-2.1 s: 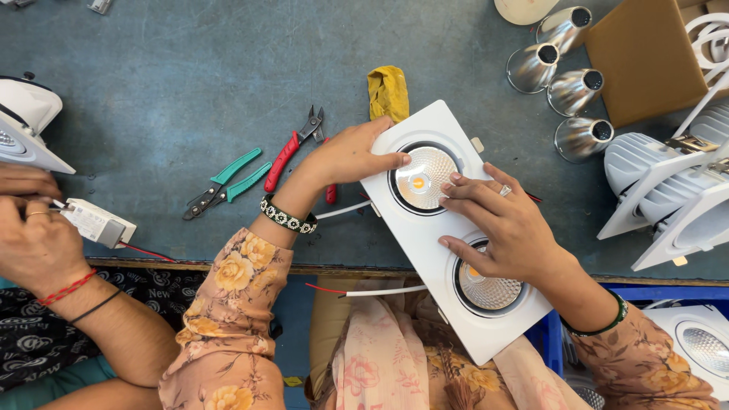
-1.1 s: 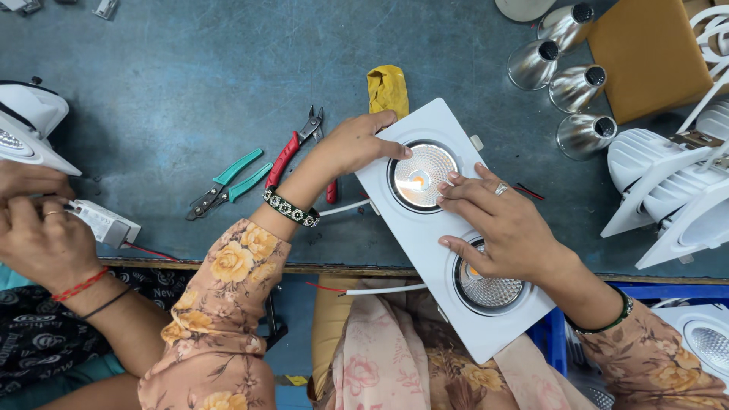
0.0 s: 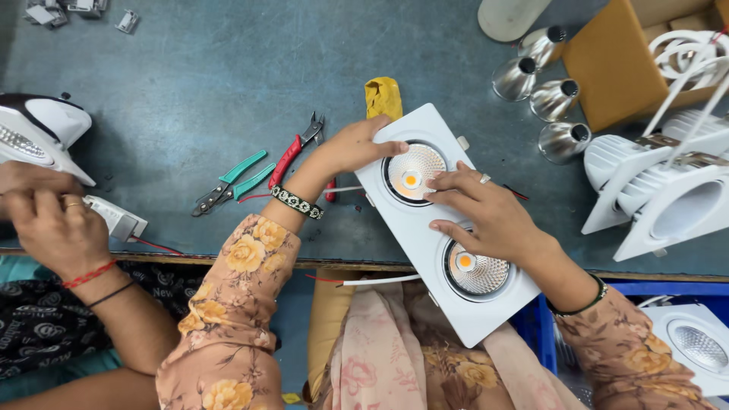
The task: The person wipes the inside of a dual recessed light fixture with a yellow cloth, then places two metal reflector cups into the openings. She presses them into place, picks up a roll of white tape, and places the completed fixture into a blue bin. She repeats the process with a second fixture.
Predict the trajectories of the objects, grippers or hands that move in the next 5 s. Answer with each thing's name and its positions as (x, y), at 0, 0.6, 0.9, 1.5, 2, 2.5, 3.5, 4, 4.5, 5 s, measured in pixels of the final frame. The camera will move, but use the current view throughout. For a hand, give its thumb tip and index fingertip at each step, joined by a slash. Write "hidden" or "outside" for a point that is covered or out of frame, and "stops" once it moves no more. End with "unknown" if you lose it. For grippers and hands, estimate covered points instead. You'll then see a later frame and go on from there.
white dual recessed light fixture: (448, 224) (451, 223) (454, 218) (462, 232) (454, 221) (453, 222) (473, 239) (469, 236) (469, 236) (473, 231)
white plastic ring: hidden hidden hidden hidden hidden outside (535, 114) (474, 219) (480, 223) (486, 236)
left hand: (405, 149)/(392, 139) (397, 143)/(383, 135) (384, 118)/(379, 114) (498, 258)/(497, 219) (483, 244)/(475, 204) (490, 247)/(479, 206) (508, 261)/(488, 202) (503, 273)/(468, 191) (503, 270)/(489, 200) (501, 270)/(488, 204)
right hand: (435, 226)/(430, 198) (502, 236)/(510, 189) (521, 252)/(528, 215) outside (717, 21)/outside outside (589, 80)/(537, 91) (521, 192)/(475, 185) (519, 200)/(475, 191) outside

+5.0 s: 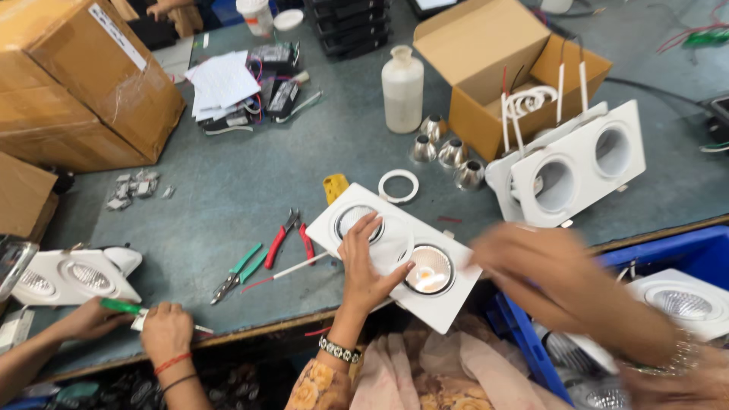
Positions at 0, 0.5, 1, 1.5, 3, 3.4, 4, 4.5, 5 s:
white dual recessed light fixture: (395, 252) (396, 255) (393, 255) (396, 253) (379, 239) stops
white plastic ring: (388, 241) (393, 248) (394, 248) (391, 249) (398, 267) stops
left hand: (412, 266)/(377, 219) (414, 270)/(380, 224) (414, 271)/(380, 225) (413, 267)/(379, 225) (417, 294)/(396, 240) (416, 292)/(395, 238) (416, 293)/(396, 239) (413, 299)/(389, 241) (414, 247)/(386, 208)
right hand: (500, 279)/(488, 270) (545, 284)/(523, 273) (497, 234)/(481, 221) (479, 255)/(463, 244) (440, 257)/(428, 245) (437, 259)/(425, 246) stops

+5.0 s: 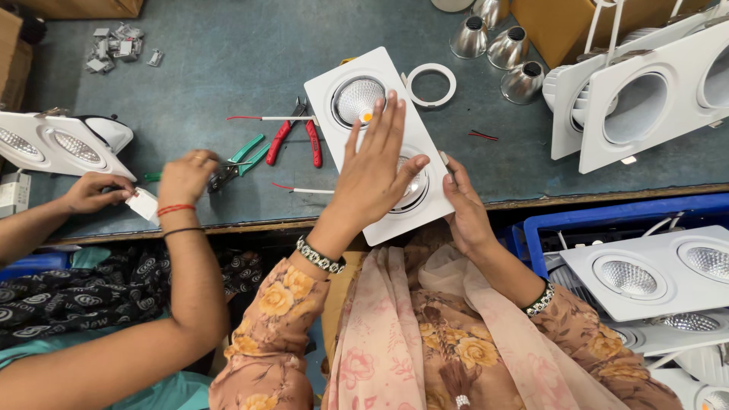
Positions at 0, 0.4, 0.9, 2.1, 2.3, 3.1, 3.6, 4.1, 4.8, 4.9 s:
white dual recessed light fixture: (380, 142) (380, 137) (373, 133) (373, 137) (374, 140) (385, 140) (364, 143) (405, 137) (417, 144) (416, 140)
white plastic ring: (403, 183) hidden hidden hidden hidden (409, 175) (385, 181) (420, 177) (431, 185) (430, 182)
white plastic ring: (431, 85) (431, 85) (431, 85) (431, 85) (431, 85) (459, 63) (252, 201) (256, 199) (311, 131) (369, 115)
left hand: (426, 160)/(397, 103) (437, 168)/(410, 119) (438, 171)/(406, 119) (431, 150)/(386, 93) (440, 172)/(402, 118) (452, 65)/(451, 66) (254, 211)/(245, 191) (283, 216)/(262, 182) (329, 161)/(301, 100) (382, 151)/(374, 87)
right hand: (448, 174)/(437, 155) (446, 173)/(437, 152) (442, 174)/(436, 151) (459, 163)/(435, 146) (455, 166)/(435, 148) (446, 174)/(446, 146) (415, 164)/(410, 158) (453, 152)/(441, 150) (463, 158)/(449, 152) (463, 157)/(450, 150)

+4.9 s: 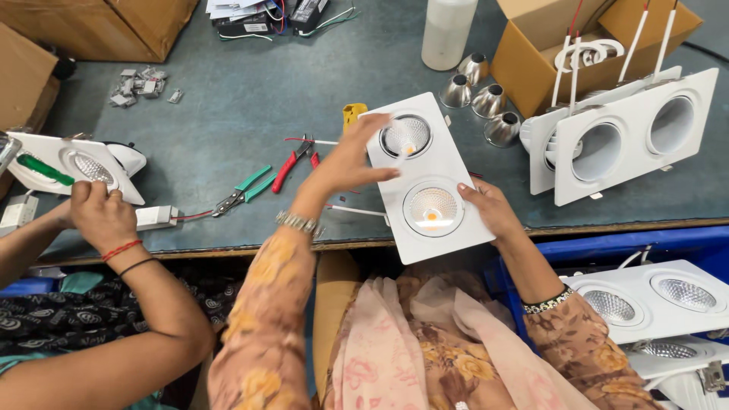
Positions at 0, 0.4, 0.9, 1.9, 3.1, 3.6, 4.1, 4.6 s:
white plastic ring: (383, 146) (407, 135) (407, 135) (408, 133) (409, 133) (410, 133) stops
left hand: (393, 176)/(389, 123) (410, 158)/(420, 111) (412, 160)/(420, 110) (414, 156)/(419, 109) (421, 162)/(422, 112) (417, 165)/(417, 142) (433, 122)/(424, 77) (459, 116)/(444, 67)

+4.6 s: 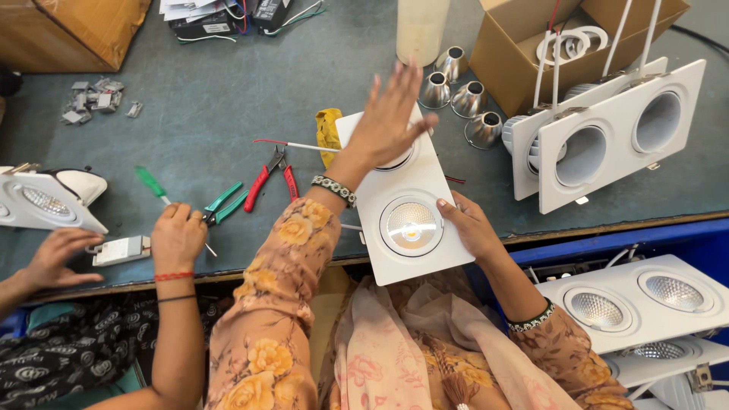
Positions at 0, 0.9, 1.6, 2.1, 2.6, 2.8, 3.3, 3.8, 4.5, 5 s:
white dual recessed light fixture: (399, 186) (394, 186) (397, 184) (371, 189) (385, 185) (398, 183) (390, 181) (449, 238) outside outside
white plastic ring: (411, 227) (406, 226) (406, 222) (375, 230) (390, 224) (402, 222) (398, 219) (440, 306) outside outside
white plastic ring: (388, 148) (387, 146) (389, 140) (365, 149) (379, 145) (393, 140) (392, 143) (486, 185) outside outside
left hand: (433, 123)/(413, 70) (416, 125)/(403, 83) (392, 113)/(398, 91) (357, 131)/(361, 106) (371, 163)/(364, 136) (356, 206)/(340, 181) (363, 198)/(361, 188) (412, 252)/(410, 226) (428, 301)/(441, 290) (393, 296)/(402, 290)
right hand: (441, 201)/(428, 192) (435, 202)/(423, 195) (436, 201)/(424, 193) (396, 208)/(390, 194) (417, 204)/(409, 191) (435, 205)/(427, 191) (433, 201)/(421, 196) (511, 257)/(487, 239) outside outside

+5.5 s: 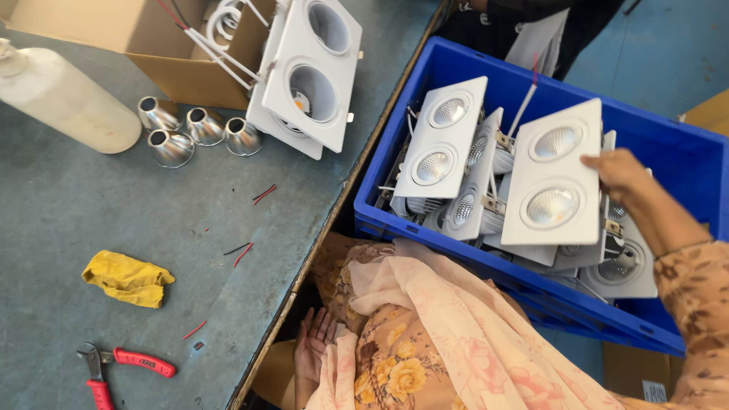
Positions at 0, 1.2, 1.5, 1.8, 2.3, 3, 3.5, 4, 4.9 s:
white dual recessed light fixture: (555, 174) (573, 167) stops
white dual recessed light fixture: (318, 63) (332, 62) (341, 60) (353, 43) (264, 237) (230, 211) (243, 196) (244, 199) (244, 193)
yellow cloth: (128, 279) (128, 279) (128, 279) (128, 279) (89, 268) outside outside outside outside
translucent white plastic bottle: (68, 99) (68, 99) (68, 99) (68, 99) (68, 99) (68, 99) (73, 71) (79, 75) (49, 115)
left hand: (302, 318)/(313, 303) (303, 338)/(301, 325) (298, 364)/(297, 341) (193, 350)/(196, 328) (100, 263)/(82, 261) outside (30, 30)/outside (24, 26)/outside outside
right hand: (581, 153)/(579, 160) (335, 68)/(324, 64) (350, 64)/(327, 59) (367, 47)/(340, 36) (294, 215)/(284, 205) (254, 187)/(245, 188) (289, 185)/(269, 194) (287, 187)/(270, 199) (283, 178)/(268, 189)

